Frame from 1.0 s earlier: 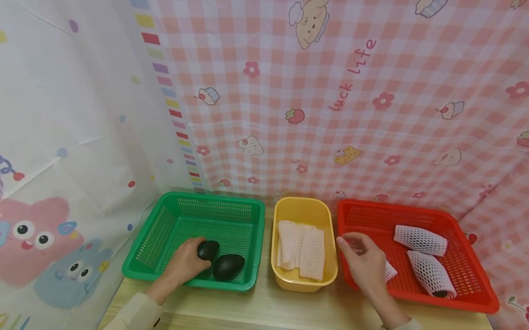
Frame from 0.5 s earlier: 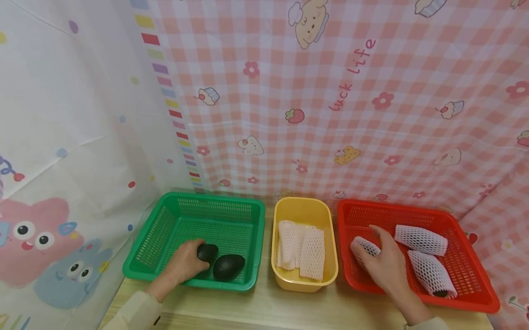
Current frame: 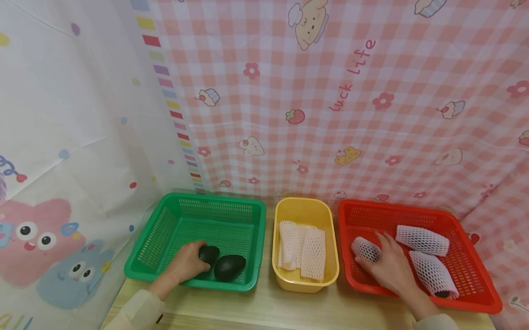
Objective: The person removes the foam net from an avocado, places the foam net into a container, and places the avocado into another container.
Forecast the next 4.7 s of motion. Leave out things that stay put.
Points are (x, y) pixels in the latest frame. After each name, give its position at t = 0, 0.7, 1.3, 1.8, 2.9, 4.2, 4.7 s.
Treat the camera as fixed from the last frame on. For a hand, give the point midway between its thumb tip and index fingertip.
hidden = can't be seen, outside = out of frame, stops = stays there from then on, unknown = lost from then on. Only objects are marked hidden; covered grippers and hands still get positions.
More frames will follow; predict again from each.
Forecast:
dark avocado: (367, 250) (366, 252) (366, 252) (374, 248) (375, 256) (350, 293) (340, 305)
white foam net: (366, 249) (364, 251) (364, 250) (372, 246) (374, 255) (346, 292) (336, 304)
left hand: (209, 251) (211, 252) (210, 251) (204, 240) (226, 239) (251, 266) (257, 277)
right hand: (360, 241) (360, 250) (360, 250) (368, 245) (365, 250) (336, 283) (328, 294)

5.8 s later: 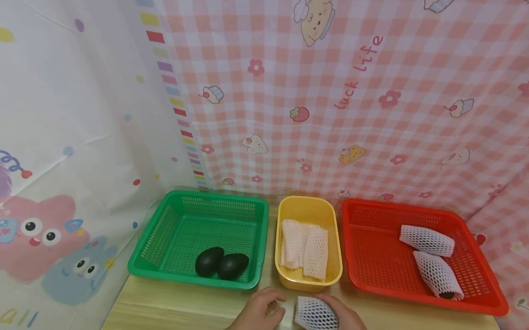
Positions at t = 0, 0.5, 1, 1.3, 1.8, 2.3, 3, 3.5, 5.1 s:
dark avocado: (318, 315) (315, 317) (318, 316) (319, 316) (314, 319) (307, 319) (299, 318) (298, 319) (285, 313)
white foam net: (317, 314) (314, 316) (318, 315) (321, 315) (321, 317) (317, 317) (315, 316) (316, 317) (329, 316)
left hand: (283, 298) (291, 305) (295, 306) (301, 305) (300, 305) (304, 313) (301, 311) (302, 312) (285, 306)
right hand: (309, 308) (307, 308) (316, 308) (321, 309) (321, 310) (320, 312) (318, 313) (317, 313) (332, 311)

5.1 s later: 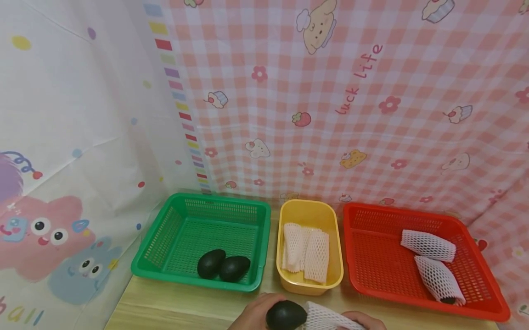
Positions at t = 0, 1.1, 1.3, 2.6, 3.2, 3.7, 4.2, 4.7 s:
dark avocado: (286, 315) (258, 286) (247, 275) (201, 243) (195, 243) (195, 244) (195, 245) (196, 248)
white foam net: (330, 319) (336, 303) (334, 296) (329, 257) (326, 244) (323, 234) (301, 254) (301, 254)
left hand: (286, 308) (259, 280) (248, 271) (204, 239) (198, 241) (196, 242) stops
right hand: (333, 315) (339, 296) (337, 289) (331, 255) (327, 243) (326, 235) (317, 243) (359, 245)

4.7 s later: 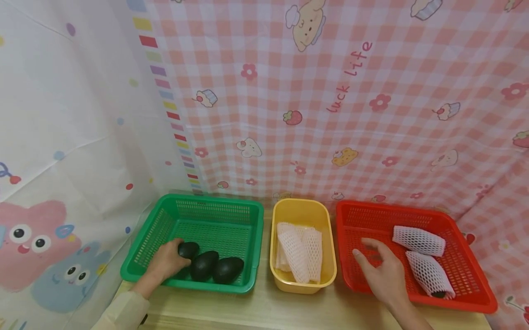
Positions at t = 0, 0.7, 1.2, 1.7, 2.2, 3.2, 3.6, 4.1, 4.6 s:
dark avocado: (188, 250) (188, 252) (186, 253) (184, 254) (182, 257) stops
dark avocado: (431, 276) (425, 267) (423, 262) (424, 265) (423, 262) (428, 255) (426, 253) (414, 257) (403, 260)
white foam net: (429, 273) (429, 273) (418, 260) (421, 263) (419, 260) (423, 254) (420, 252) (408, 256) (397, 259)
left hand: (189, 247) (188, 249) (186, 250) (185, 250) (184, 248) (182, 243) (184, 236) (190, 238) (198, 241)
right hand: (352, 242) (394, 246) (411, 259) (414, 271) (418, 267) (421, 254) (419, 250) (404, 252) (393, 256)

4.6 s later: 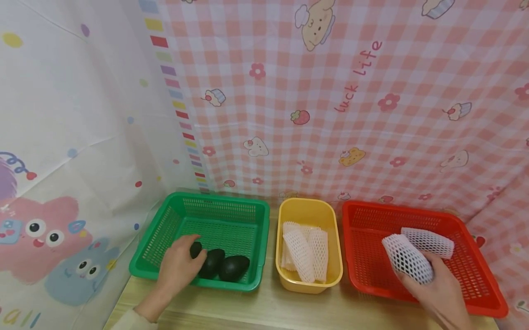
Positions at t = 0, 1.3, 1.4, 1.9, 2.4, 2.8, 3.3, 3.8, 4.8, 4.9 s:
dark avocado: (411, 261) (360, 298) (357, 301) (340, 315) (324, 319) (320, 320) (317, 321) (318, 320) (316, 322) (314, 322)
white foam net: (407, 258) (355, 295) (353, 298) (335, 313) (320, 316) (316, 317) (313, 318) (315, 317) (320, 319) (320, 319)
left hand: (205, 239) (246, 261) (249, 263) (262, 280) (276, 301) (278, 307) (284, 306) (290, 307) (299, 311) (300, 312)
right hand: (401, 257) (351, 292) (347, 295) (330, 310) (316, 314) (310, 315) (307, 316) (316, 312) (324, 317) (324, 317)

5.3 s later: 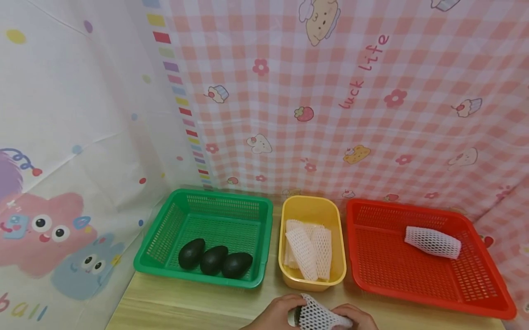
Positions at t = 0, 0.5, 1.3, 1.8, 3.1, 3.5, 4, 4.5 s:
dark avocado: (312, 318) (307, 318) (293, 313) (285, 309) (255, 262) (247, 246) (243, 234) (244, 233)
white foam net: (321, 316) (320, 315) (326, 315) (329, 315) (348, 293) (349, 263) (345, 246) (334, 239)
left hand: (304, 310) (308, 309) (296, 306) (288, 303) (258, 256) (250, 241) (244, 230) (245, 230)
right hand: (326, 313) (326, 315) (331, 311) (336, 312) (360, 291) (357, 269) (352, 253) (341, 244)

